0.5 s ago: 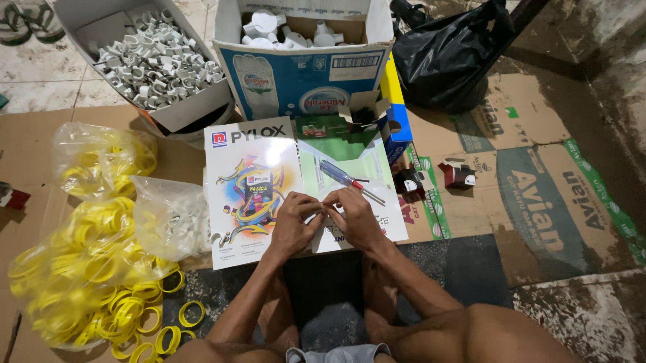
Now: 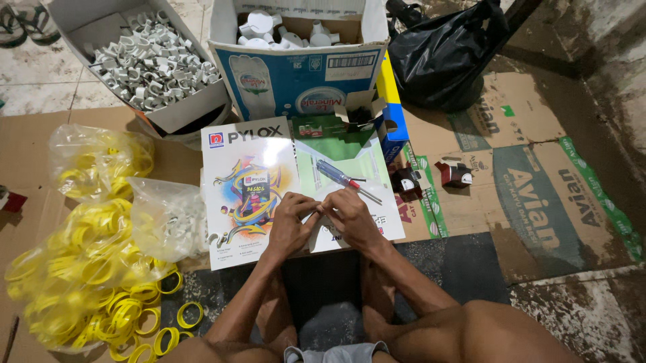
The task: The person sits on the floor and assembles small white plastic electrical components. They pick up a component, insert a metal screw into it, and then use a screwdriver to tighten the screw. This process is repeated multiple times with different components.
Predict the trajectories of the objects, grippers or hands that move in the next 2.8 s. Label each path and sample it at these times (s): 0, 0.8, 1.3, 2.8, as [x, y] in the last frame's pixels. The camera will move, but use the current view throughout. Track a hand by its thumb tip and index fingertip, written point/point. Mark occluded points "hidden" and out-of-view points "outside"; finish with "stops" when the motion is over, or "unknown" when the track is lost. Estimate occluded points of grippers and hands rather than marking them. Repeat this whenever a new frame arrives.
blue-handled screwdriver: [346, 180] [339, 190] [335, 208] [334, 203]
right hand: [322, 206]/[327, 211] [355, 204]/[347, 187] [349, 218]/[342, 204] [347, 212]/[341, 208]

